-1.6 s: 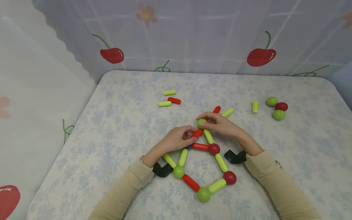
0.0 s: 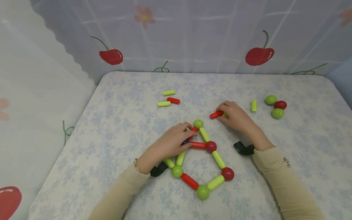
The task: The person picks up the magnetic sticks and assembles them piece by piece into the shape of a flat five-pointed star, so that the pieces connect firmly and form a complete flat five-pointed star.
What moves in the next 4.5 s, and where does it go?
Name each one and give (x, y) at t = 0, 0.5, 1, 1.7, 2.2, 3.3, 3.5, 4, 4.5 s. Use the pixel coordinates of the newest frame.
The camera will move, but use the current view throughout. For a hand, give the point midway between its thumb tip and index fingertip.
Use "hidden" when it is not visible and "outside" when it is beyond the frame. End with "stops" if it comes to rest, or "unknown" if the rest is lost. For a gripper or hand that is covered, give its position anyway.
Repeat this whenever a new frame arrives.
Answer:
magnetic stick-and-ball star frame: (200, 165) (190, 144) (202, 155) (208, 168) (204, 164) (203, 158) stops
red magnetic stick: (193, 132) (177, 119) (182, 130) (186, 147) hidden hidden hidden (180, 152) hidden
green magnetic ball: (198, 125) (180, 111) (183, 121) hidden hidden hidden hidden hidden (170, 132)
red magnetic stick: (216, 114) (216, 112) (216, 109) (212, 121) (210, 125) (207, 129) stops
left hand: (196, 140) (181, 132) (186, 145) (195, 152) (193, 147) (189, 144) (189, 144) (189, 145) (201, 141)
right hand: (219, 116) (220, 114) (220, 111) (215, 120) (213, 124) (211, 128) (210, 128) (211, 126) (252, 99)

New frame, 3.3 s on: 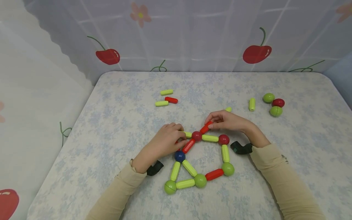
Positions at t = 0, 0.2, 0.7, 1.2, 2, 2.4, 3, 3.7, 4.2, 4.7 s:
green magnetic ball: hidden hidden hidden (168, 132) (162, 133) (163, 135) (163, 134) (163, 134) (162, 135) (160, 136)
red magnetic stick: (206, 128) (206, 128) (204, 128) (205, 128) (195, 125) (197, 127) (197, 128) (197, 127) (195, 127) (193, 124)
lime green magnetic stick: (252, 105) (252, 105) (252, 105) (252, 105) (252, 109) (214, 118) (210, 127) (210, 127) (208, 126) (205, 122)
left hand: (188, 143) (188, 143) (187, 144) (200, 140) (195, 138) (196, 141) (196, 141) (197, 140) (195, 138) (194, 136)
right hand: (209, 127) (209, 127) (209, 125) (250, 97) (251, 105) (214, 115) (207, 125) (204, 125) (243, 103) (271, 94)

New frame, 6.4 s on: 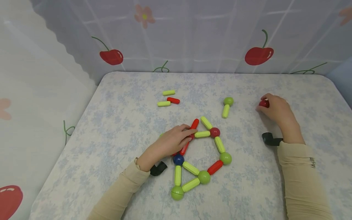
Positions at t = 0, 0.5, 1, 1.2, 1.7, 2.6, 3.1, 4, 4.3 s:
red magnetic stick: (175, 155) (175, 154) (174, 154) (173, 155) (174, 155) (172, 156) (172, 157) (169, 152) (175, 164)
green magnetic ball: (162, 136) (162, 136) (162, 136) (161, 137) (161, 138) (161, 139) (160, 140) (161, 140) (162, 159)
red magnetic stick: (194, 125) (194, 125) (195, 125) (194, 124) (193, 124) (193, 125) (191, 124) (190, 124) (182, 131)
lime green magnetic stick: (206, 123) (207, 123) (206, 124) (205, 124) (206, 124) (205, 126) (203, 124) (201, 124) (191, 123)
red magnetic ball: (264, 105) (214, 110) (201, 112) (198, 112) (198, 114) (196, 116) (195, 116) (193, 114) (180, 122)
left hand: (196, 136) (196, 136) (198, 137) (198, 136) (197, 136) (198, 136) (196, 136) (197, 122) (187, 125)
right hand: (262, 104) (212, 109) (198, 112) (195, 113) (197, 116) (196, 117) (196, 119) (220, 154) (221, 144)

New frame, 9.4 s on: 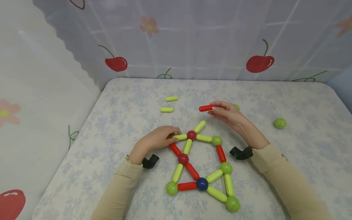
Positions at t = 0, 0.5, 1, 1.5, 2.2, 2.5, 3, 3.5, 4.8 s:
red magnetic stick: (207, 108) (213, 120) (212, 127) (211, 129) stops
green magnetic ball: (280, 123) (280, 123) (280, 123) (280, 123) (280, 123) (280, 123) (280, 123) (291, 131) (300, 146)
left hand: (181, 140) (187, 131) (203, 126) stops
right hand: (213, 107) (214, 114) (211, 122) (209, 123) (207, 127) (208, 127) (242, 111) (283, 121) (293, 140)

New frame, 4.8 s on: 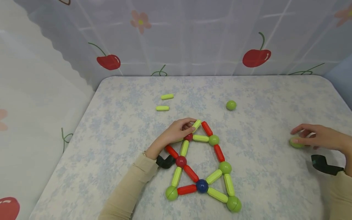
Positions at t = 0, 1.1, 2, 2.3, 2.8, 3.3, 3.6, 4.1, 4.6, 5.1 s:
magnetic stick-and-ball star frame: (202, 158) (202, 159) (202, 159) (199, 154) (193, 148) (196, 156) (201, 148) (203, 152) stops
red magnetic stick: (187, 189) (187, 190) (187, 190) (188, 186) (188, 181) (208, 191) (221, 177) (229, 177) stops
green magnetic ball: (172, 193) (172, 193) (172, 194) (173, 191) (175, 190) (200, 208) (217, 195) (230, 195) stops
red magnetic stick: (172, 152) (172, 152) (172, 152) (169, 150) (164, 152) (170, 173) (180, 171) (189, 178) stops
lime green magnetic stick: hidden hidden hidden hidden (164, 138) (164, 163) (169, 166) (177, 171) stops
lime green magnetic stick: (196, 126) (196, 126) (196, 126) (190, 124) (178, 122) (171, 136) (172, 135) (169, 139) stops
red magnetic stick: (207, 128) (207, 128) (208, 129) (201, 125) (189, 120) (182, 129) (180, 127) (178, 133) stops
green magnetic ball: (297, 142) (201, 116) (202, 117) (195, 115) (183, 113) (171, 125) (169, 125) (165, 134) stops
lime green magnetic stick: (162, 108) (162, 108) (162, 108) (162, 108) (162, 108) (162, 108) (162, 108) (162, 108) (163, 106) (192, 114)
left hand: (198, 125) (197, 125) (198, 125) (192, 122) (170, 141) (174, 162) (183, 164) (187, 161) stops
right hand: (291, 136) (200, 115) (199, 119) (204, 114) (226, 99) (230, 102) (220, 98) (168, 105) (169, 106) (198, 116)

